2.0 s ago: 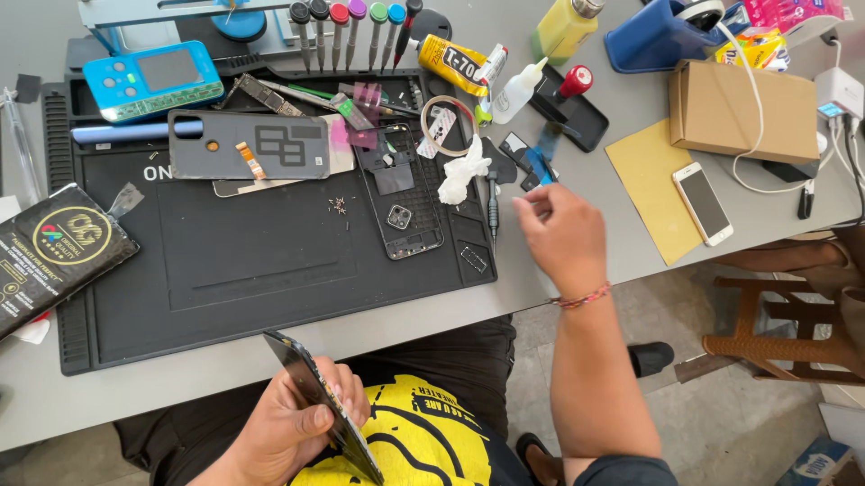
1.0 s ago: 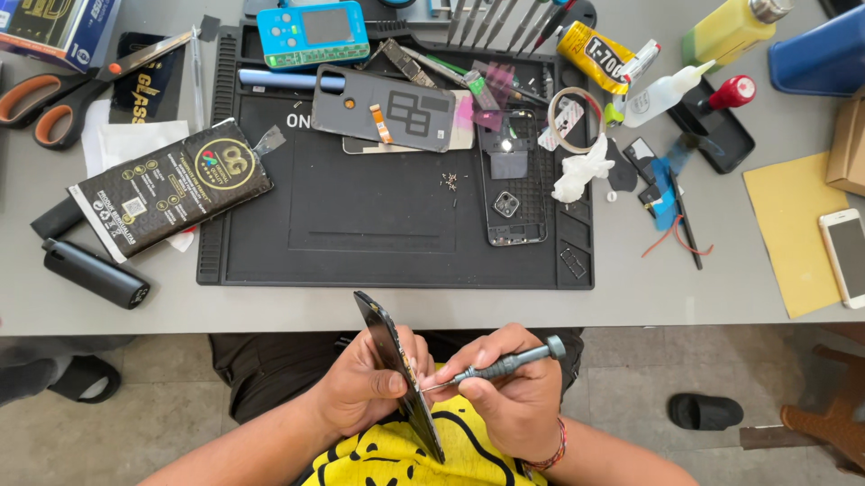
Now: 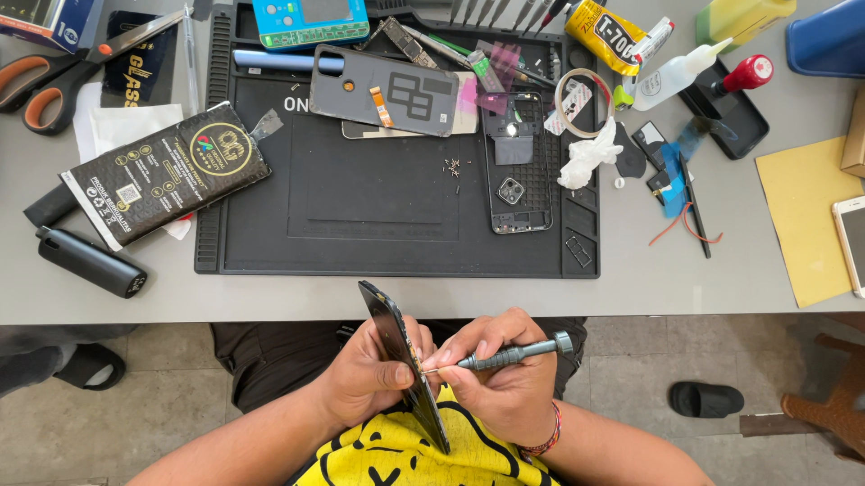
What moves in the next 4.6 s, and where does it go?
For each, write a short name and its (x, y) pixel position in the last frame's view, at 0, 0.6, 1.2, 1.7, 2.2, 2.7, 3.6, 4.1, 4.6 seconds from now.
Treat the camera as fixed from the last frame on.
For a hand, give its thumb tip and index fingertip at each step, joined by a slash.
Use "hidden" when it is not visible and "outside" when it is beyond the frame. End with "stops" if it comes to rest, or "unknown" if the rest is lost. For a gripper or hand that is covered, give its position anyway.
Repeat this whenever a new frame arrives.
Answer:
opened smartphone with exposed board and battery: (404, 366) (402, 363) (387, 369) (360, 374) (366, 367) (405, 328) (436, 361) (440, 356) (442, 355)
gray metal precision screwdriver: (506, 356) (526, 359) (658, 219) (650, 224) stops
left hand: (412, 381)/(414, 372) (412, 383)/(412, 370) (339, 390)/(425, 324) (340, 411)/(399, 342) (345, 462)/(414, 317) (407, 393)/(451, 287) (452, 369)/(485, 366) (456, 369)/(487, 358) (451, 366)/(478, 367)
right hand: (447, 377)/(487, 363) (488, 376)/(499, 364) (650, 230)/(667, 230) (584, 260)/(584, 279) (418, 394)/(391, 332) (436, 380)/(444, 360) (487, 324)/(481, 309) (491, 327)/(480, 310) (497, 305)/(489, 298)

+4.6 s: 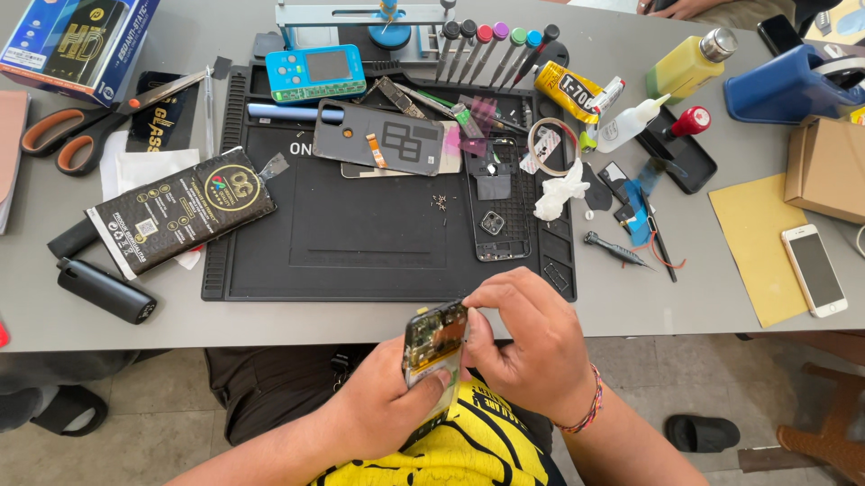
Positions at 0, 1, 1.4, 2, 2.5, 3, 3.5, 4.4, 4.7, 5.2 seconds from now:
left hand: (442, 376)/(466, 378) (444, 382)/(474, 382) (442, 376)/(472, 374) (441, 378)/(473, 382) (437, 379)/(469, 344) (439, 383)/(462, 369) (442, 387)/(453, 386) (444, 373)/(476, 356) (444, 374)/(467, 380) (434, 369)/(464, 332)
right hand: (481, 317)/(474, 312) (470, 316)/(486, 322) (469, 309)/(475, 316) (468, 308)/(479, 322) (456, 339)/(457, 336) (437, 374)/(428, 361) (440, 376)/(438, 374) (454, 357)/(466, 360) (473, 341)/(464, 358) (451, 368)/(453, 359)

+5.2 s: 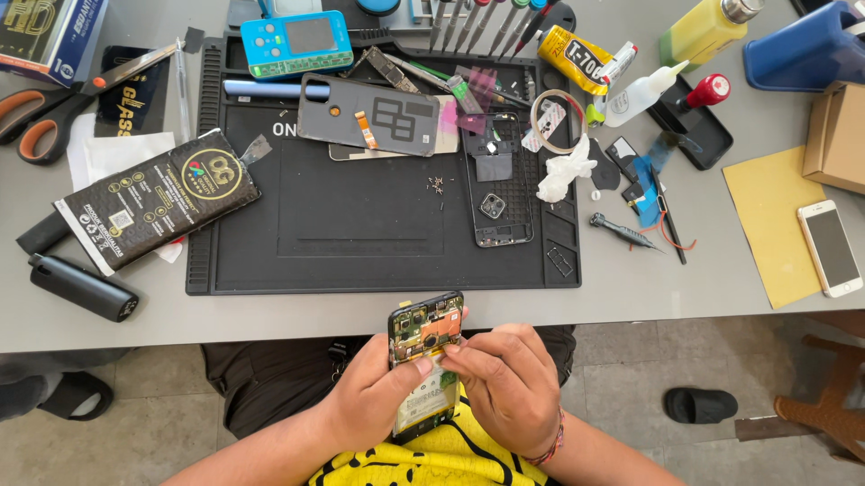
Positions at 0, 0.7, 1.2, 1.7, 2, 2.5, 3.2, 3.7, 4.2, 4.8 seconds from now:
opened smartphone with exposed board and battery: (426, 364) (430, 367) (432, 364) (439, 367) (439, 368) (442, 371) (444, 370) (439, 371) (438, 371) (433, 368)
left hand: (432, 365)/(463, 324) (435, 371)/(473, 329) (439, 366)/(476, 343) (443, 373)/(480, 370) (442, 374)/(476, 382) (446, 373)/(478, 385) (449, 372)/(479, 385) (444, 372)/(475, 390) (445, 372)/(478, 385) (436, 366)/(479, 345)
right hand: (449, 365)/(451, 355) (456, 361)/(465, 350) (465, 348)/(463, 352) (473, 344)/(486, 319) (465, 341)/(484, 317) (464, 334)/(492, 327) (477, 324)/(493, 323) (462, 336)/(487, 325) (465, 331)/(482, 327) (468, 322)/(476, 313)

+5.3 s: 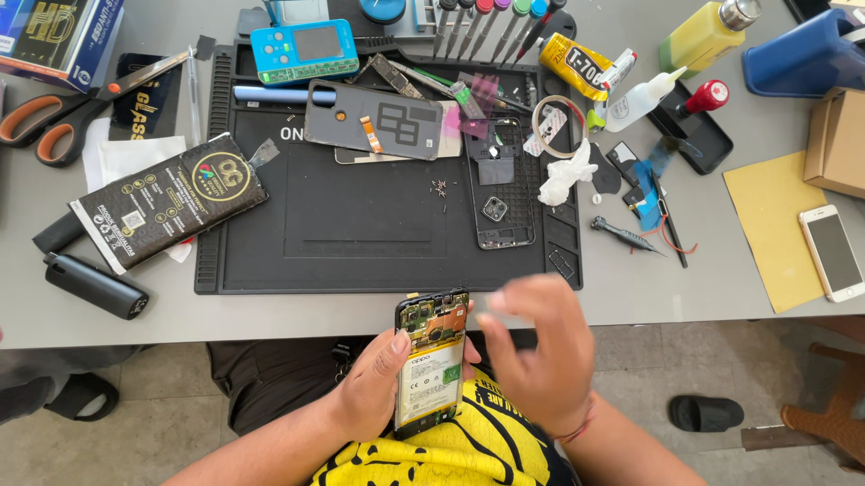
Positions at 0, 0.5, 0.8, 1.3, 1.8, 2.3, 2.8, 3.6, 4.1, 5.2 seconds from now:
opened smartphone with exposed board and battery: (431, 362) (428, 360) (428, 361) (430, 366) (422, 366) (419, 366) (415, 364) (415, 370) (406, 345) (413, 353)
left hand: (408, 341)/(474, 357) (399, 341)/(462, 318) (404, 340)/(467, 333) (412, 357)/(473, 334) (391, 357)/(461, 323) (398, 349)/(461, 337) (392, 344)/(455, 314) (389, 368)/(455, 322) (378, 357)/(428, 325) (414, 380)/(355, 291)
right hand: (492, 327)/(499, 312) (436, 400)/(435, 394) (437, 390)/(435, 387) (450, 404)/(442, 401) (454, 412)/(445, 404) (463, 383)/(454, 381) (463, 393)/(447, 383) (463, 394)/(453, 384) (411, 438)/(440, 375) (443, 405)/(446, 404)

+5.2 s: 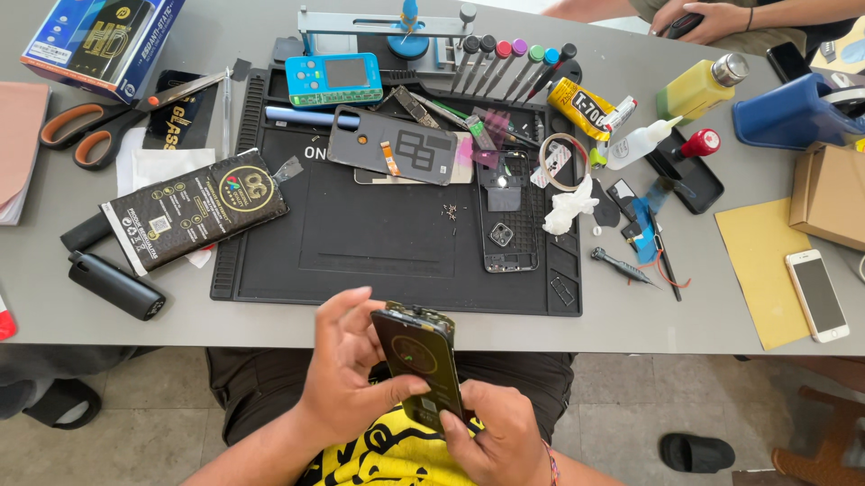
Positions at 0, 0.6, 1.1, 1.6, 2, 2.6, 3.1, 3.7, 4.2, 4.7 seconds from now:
opened smartphone with exposed board and battery: (422, 367) (410, 386) (402, 384) (394, 413) (402, 437) (400, 396) (400, 345) (403, 365) (419, 391) (408, 316)
left hand: (422, 393)/(370, 305) (401, 410)/(389, 358) (393, 403)/(385, 350) (388, 427)/(388, 411) (381, 437)/(395, 440) (392, 420)/(399, 416) (398, 352)/(398, 341) (385, 401)/(378, 374) (367, 447)/(344, 457) (395, 328)/(406, 320)
right hand: (448, 420)/(451, 420) (437, 439)/(446, 435) (422, 442)/(443, 440) (432, 462)/(461, 457) (440, 463)/(448, 425) (444, 407)/(430, 366) (444, 335)/(423, 316) (442, 363)/(432, 339) (448, 386)/(449, 367) (454, 317)/(433, 300)

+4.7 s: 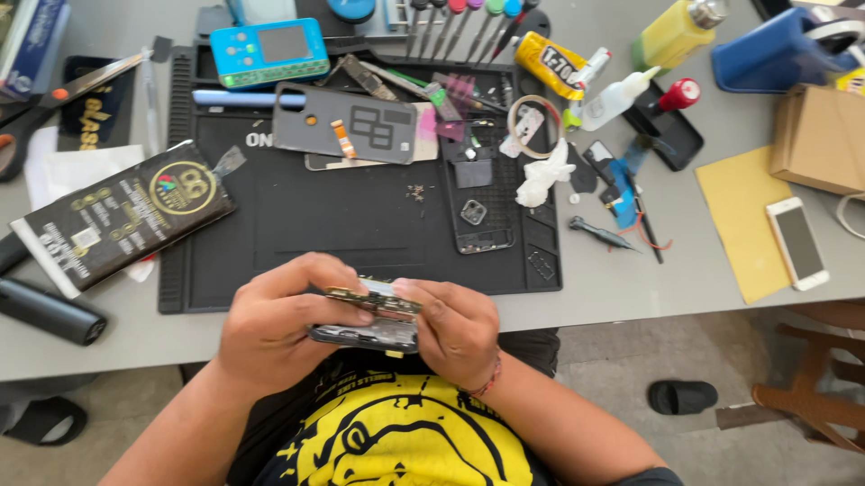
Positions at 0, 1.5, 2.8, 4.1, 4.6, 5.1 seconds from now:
opened smartphone with exposed board and battery: (370, 319) (384, 318) (386, 329) stops
green-handled pry knife: (435, 90) (435, 90) (494, 96) (517, 324) (519, 331) (522, 334)
pink translucent plastic film: (453, 107) (453, 107) (469, 130) (456, 156) stops
left hand: (353, 337)/(367, 325) (365, 313)/(378, 320) (370, 334)/(383, 343) (364, 319)/(385, 333) (362, 320)/(385, 336) (370, 325)/(386, 336)
right hand: (424, 312)/(399, 296) (484, 234)/(481, 224) (577, 136)/(575, 122) (473, 338)/(473, 338) stops

